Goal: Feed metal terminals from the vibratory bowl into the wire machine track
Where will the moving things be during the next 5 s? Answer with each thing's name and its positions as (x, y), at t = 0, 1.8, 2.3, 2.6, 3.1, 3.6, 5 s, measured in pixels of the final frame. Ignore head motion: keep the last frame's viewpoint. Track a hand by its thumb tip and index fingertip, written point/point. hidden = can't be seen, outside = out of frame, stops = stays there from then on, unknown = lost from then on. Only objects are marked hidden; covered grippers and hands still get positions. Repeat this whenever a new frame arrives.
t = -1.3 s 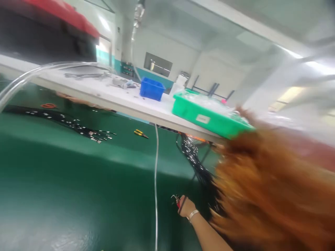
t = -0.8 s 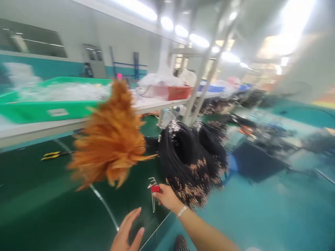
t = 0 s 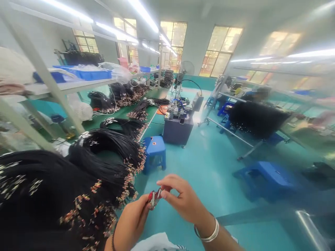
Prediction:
hex key set in red holder: (153, 198) (218, 104) (207, 97) (205, 94) (200, 93) (194, 96) (189, 105)
single silver hex key: hidden hidden hidden hidden hidden (193, 92) (178, 101)
left hand: (151, 204)/(156, 201) (218, 103)/(218, 105) (208, 97)/(208, 99) (206, 94)/(206, 96) (201, 94)/(200, 96) (194, 95)/(195, 97) (191, 105)/(190, 105)
right hand: (162, 192)/(156, 186) (219, 101)/(218, 102) (208, 95)/(207, 95) (207, 92)/(204, 92) (201, 91)/(201, 91) (193, 91)/(193, 92) (178, 100)/(178, 102)

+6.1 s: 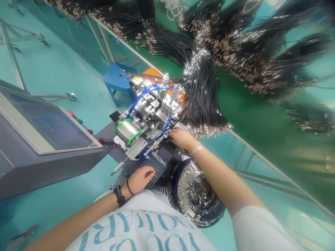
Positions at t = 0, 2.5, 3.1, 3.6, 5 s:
single silver hex key: hidden hidden (200, 147) (201, 155) (157, 168)
left hand: (154, 173)/(156, 175) (152, 172)/(154, 173) (170, 146)/(172, 142) (170, 142)/(171, 131) (157, 161)/(158, 168)

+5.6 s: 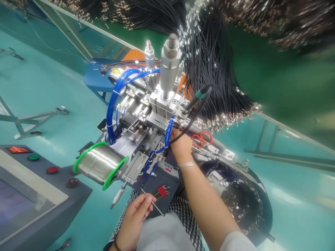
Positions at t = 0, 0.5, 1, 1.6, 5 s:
single silver hex key: (152, 202) (149, 203) outside hidden hidden
small metal terminal: hidden (182, 138) outside hidden hidden
left hand: (151, 195)/(155, 201) (150, 195)/(153, 204) outside unknown

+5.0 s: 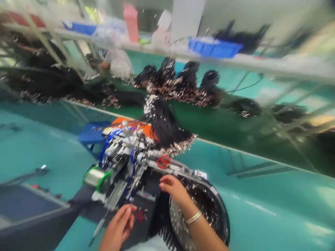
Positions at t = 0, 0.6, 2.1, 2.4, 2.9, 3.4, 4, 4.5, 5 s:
single silver hex key: hidden (140, 217) (133, 211) hidden hidden hidden hidden (140, 205) (132, 205)
small metal terminal: hidden hidden hidden (146, 176) (146, 194) (145, 203) (143, 198) (142, 207) hidden
left hand: (132, 208)/(135, 211) (139, 215)/(143, 226) (134, 209)/(132, 224) (134, 194)/(130, 208) (144, 196)/(145, 195) (143, 206)/(145, 204) (144, 203)/(145, 206) (141, 205)/(141, 209) (134, 203)/(135, 209)
right hand: (159, 187)/(160, 184) (156, 178)/(154, 177) (145, 165)/(145, 167) (145, 175)/(147, 177) (146, 194)/(147, 195) (145, 207)/(148, 203) (146, 201)/(148, 201) (144, 207)/(139, 207) (166, 175)/(166, 174)

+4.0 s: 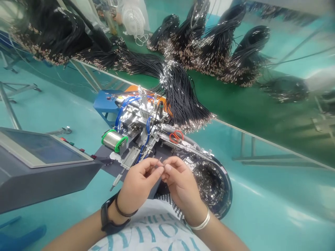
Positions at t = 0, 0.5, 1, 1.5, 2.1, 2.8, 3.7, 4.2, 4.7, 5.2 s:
single silver hex key: hidden (156, 167) (147, 167) (153, 165) (165, 168) stops
small metal terminal: (162, 162) (157, 170) hidden hidden hidden hidden hidden hidden hidden hidden
left hand: (163, 167)/(162, 169) (157, 168)/(156, 171) (149, 165)/(149, 170) (157, 167)/(155, 171) (169, 172)/(163, 174) (170, 172)/(164, 174) (167, 172)/(163, 175) stops
right hand: (165, 166)/(166, 166) (160, 170)/(155, 169) (181, 147)/(180, 146) (202, 146)/(201, 146) (214, 159)/(212, 158) (212, 158)/(210, 158) (213, 159)/(214, 162) (209, 158)/(213, 160) (208, 158)/(212, 160) (217, 155)/(219, 157)

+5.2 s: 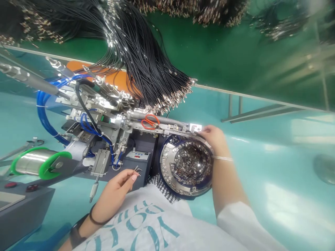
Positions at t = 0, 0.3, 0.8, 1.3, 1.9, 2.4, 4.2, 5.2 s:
single silver hex key: (135, 171) (135, 172) (126, 177) (115, 180) hidden hidden (121, 193) (124, 189)
orange-handled scissors: (150, 123) (150, 123) (150, 123) (150, 120) (147, 144) (133, 174) (130, 140) (132, 136)
left hand: (136, 175)/(137, 176) (137, 176)/(139, 178) (126, 181)/(131, 184) (115, 184)/(121, 186) (118, 186)/(108, 194) (110, 177)/(116, 176) (116, 197)/(124, 192) (120, 192)/(129, 187)
right hand: (199, 133)/(202, 133) (192, 134)/(193, 132) (153, 125)/(155, 121) (156, 116)/(156, 117) (156, 135)/(158, 135) (140, 173)/(143, 172) (122, 138)/(124, 143) (124, 133)/(127, 138)

